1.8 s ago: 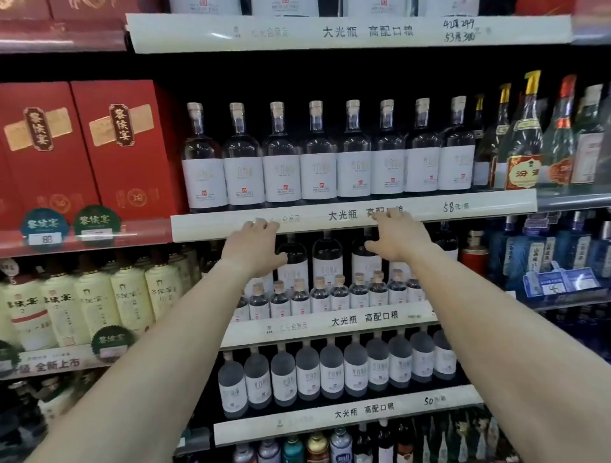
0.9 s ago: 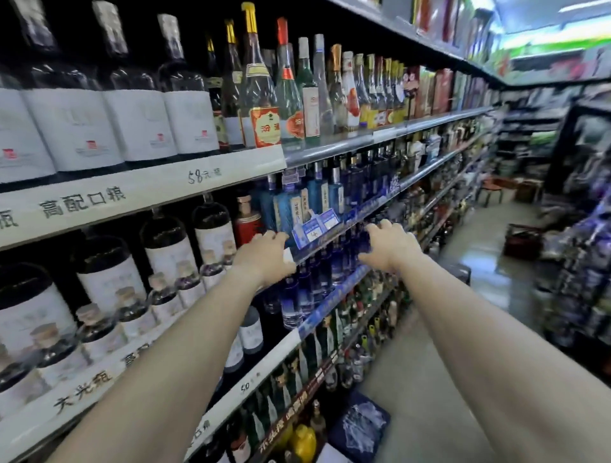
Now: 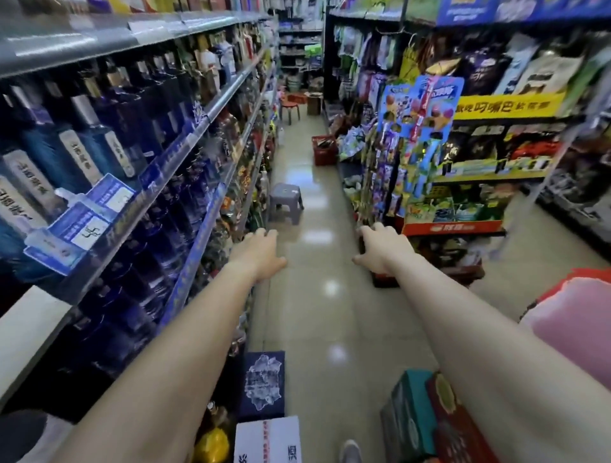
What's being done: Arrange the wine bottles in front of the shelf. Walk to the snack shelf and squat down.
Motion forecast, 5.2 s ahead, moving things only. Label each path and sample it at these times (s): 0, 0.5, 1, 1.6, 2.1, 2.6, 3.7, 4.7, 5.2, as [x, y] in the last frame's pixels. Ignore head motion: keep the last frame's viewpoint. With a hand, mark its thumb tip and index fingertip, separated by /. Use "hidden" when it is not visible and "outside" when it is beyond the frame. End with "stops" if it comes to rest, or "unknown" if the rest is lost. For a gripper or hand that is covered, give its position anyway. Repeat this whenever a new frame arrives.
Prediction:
left hand: [286, 257]/[275, 235] [325, 187]/[315, 176] [316, 157]/[311, 151] [299, 127]/[296, 124] [303, 116]/[301, 114] [311, 106]/[310, 104] [369, 106]/[376, 106] [357, 153]/[363, 156] [351, 188]/[358, 190]
right hand: [351, 259]/[362, 235] [368, 191]/[374, 178] [349, 161]/[353, 154] [323, 130]/[328, 126] [325, 118]/[331, 117] [331, 110]/[339, 111] [376, 113]/[386, 116] [352, 157]/[359, 162] [346, 194]/[353, 198]

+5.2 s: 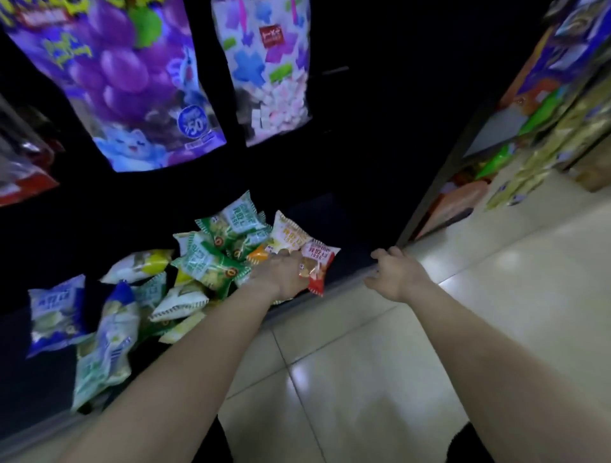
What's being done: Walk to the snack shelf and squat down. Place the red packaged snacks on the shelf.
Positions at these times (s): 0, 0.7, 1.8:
red and white snack packet: [319, 264] [319, 264] [344, 252]
left hand: [310, 278]/[300, 255] [298, 298]/[289, 263] [295, 253]/[292, 229]
right hand: [365, 279]/[373, 252] [357, 309]/[366, 277] [338, 261]/[359, 242]

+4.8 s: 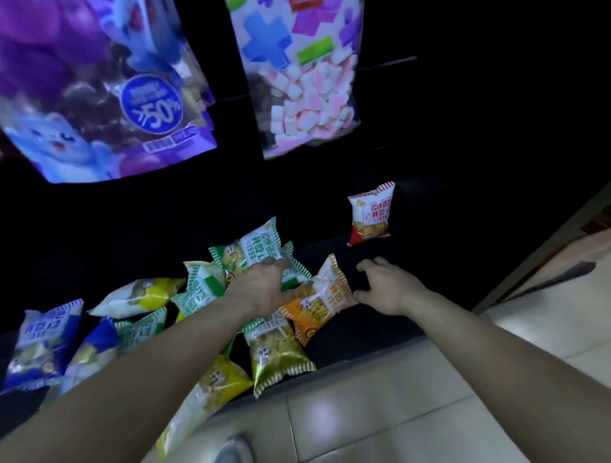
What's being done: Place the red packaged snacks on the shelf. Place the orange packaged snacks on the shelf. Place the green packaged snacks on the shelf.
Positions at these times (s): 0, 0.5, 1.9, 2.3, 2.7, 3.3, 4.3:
orange and white snack packet: [319, 300] [316, 299] [378, 346] [377, 289] [378, 240] [389, 233] [387, 228]
left hand: [299, 289]/[288, 258] [284, 291]/[280, 265] [387, 352]/[382, 295] [383, 289]/[361, 252] [382, 237]/[361, 218] [388, 230]/[369, 210] [243, 328]/[232, 288]
right hand: [351, 294]/[358, 264] [323, 298]/[344, 263] [381, 375]/[390, 287] [427, 295]/[446, 242] [432, 302]/[444, 267] [415, 320]/[425, 287] [328, 310]/[336, 269]

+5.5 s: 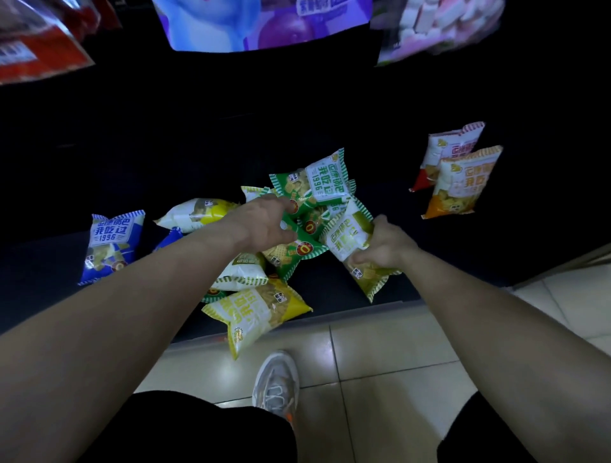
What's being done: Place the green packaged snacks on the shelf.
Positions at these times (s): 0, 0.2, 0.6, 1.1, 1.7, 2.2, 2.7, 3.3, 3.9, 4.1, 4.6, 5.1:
olive green and white snack packet: [359, 248] [391, 229] [449, 246] [459, 229] [488, 211] [490, 212] [484, 205] stops
green and white snack packet: [289, 248] [289, 248] [289, 248] [289, 248] [289, 248] [289, 248] [289, 248] [287, 232] [292, 232] [305, 231] [427, 232] [504, 251]
left hand: [297, 233]/[292, 203] [317, 231]/[311, 197] [430, 254]/[416, 193] [463, 236]/[445, 190] [493, 212]/[477, 182] [494, 207]/[477, 168] [359, 239]/[341, 199] [269, 248]/[255, 210] [266, 239]/[251, 206] [282, 233]/[266, 197] [403, 256]/[381, 192] [498, 263]/[482, 207]
right hand: [346, 263]/[371, 229] [385, 251]/[409, 209] [450, 279]/[464, 216] [499, 262]/[517, 235] [522, 281]/[535, 269] [514, 272]/[527, 256] [426, 237]/[440, 211] [295, 251]/[305, 224] [283, 254]/[312, 217] [302, 256]/[323, 214] [429, 275]/[446, 209] [542, 280]/[555, 227]

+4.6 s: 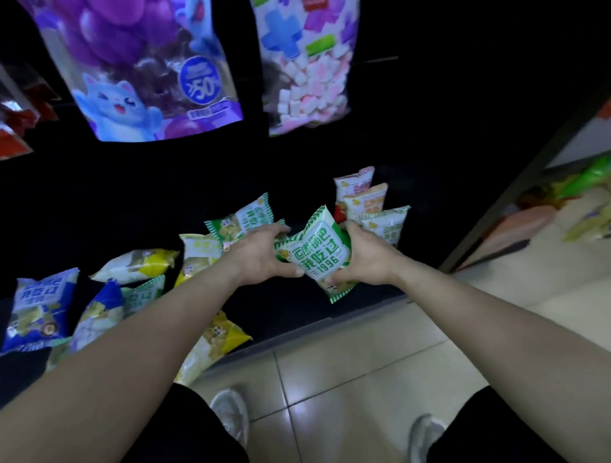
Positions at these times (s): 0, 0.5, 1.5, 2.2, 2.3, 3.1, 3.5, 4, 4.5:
green and white snack packet: [320, 253] [380, 260] [399, 259] stops
green and white snack packet: [242, 221] [242, 221] [242, 221] [242, 221] [242, 221] [242, 221] [234, 229] [259, 248] [320, 265]
left hand: [304, 273]/[288, 227] [377, 270]/[364, 230] [400, 261]/[392, 234] [352, 253]/[338, 218] [325, 253]/[311, 218] [221, 261]/[204, 236] [214, 262]/[197, 238] [224, 245]/[206, 214] [313, 260]/[307, 231]
right hand: [322, 285]/[334, 234] [406, 278]/[414, 239] [439, 282]/[441, 262] [386, 271]/[390, 248] [360, 266]/[365, 244] [253, 238]/[274, 225] [244, 236]/[255, 236] [271, 250]/[268, 223] [328, 267]/[325, 227]

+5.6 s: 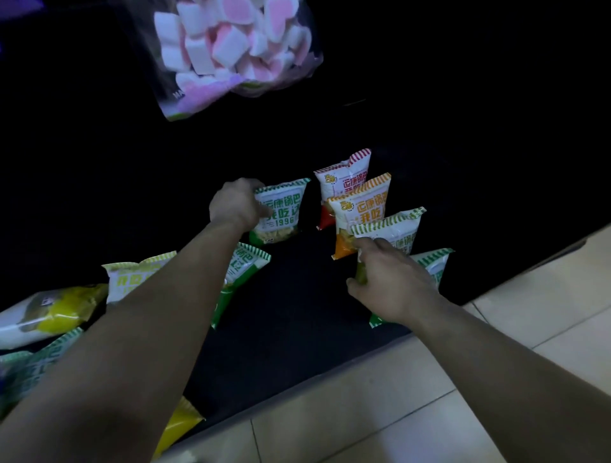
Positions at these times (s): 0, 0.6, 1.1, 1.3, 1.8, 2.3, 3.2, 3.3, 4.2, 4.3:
green and white snack packet: [237, 277] [237, 277] [237, 277] [237, 277] [237, 277] [217, 279] [275, 333] [272, 334] [299, 246] [300, 243]
left hand: [272, 208]/[258, 183] [276, 202]/[266, 180] [238, 231]/[222, 196] [191, 298]/[182, 256] [123, 322]/[118, 286] [127, 314]/[122, 281] [237, 371]/[227, 292] [251, 371]/[239, 297] [297, 249]/[281, 224] [295, 246]/[282, 222]
right hand: [345, 277]/[353, 238] [341, 284]/[346, 249] [312, 274]/[318, 234] [266, 281]/[277, 242] [219, 275]/[256, 248] [202, 290]/[236, 261] [285, 384]/[271, 311] [288, 387]/[278, 308] [376, 268]/[383, 218] [377, 266]/[384, 217]

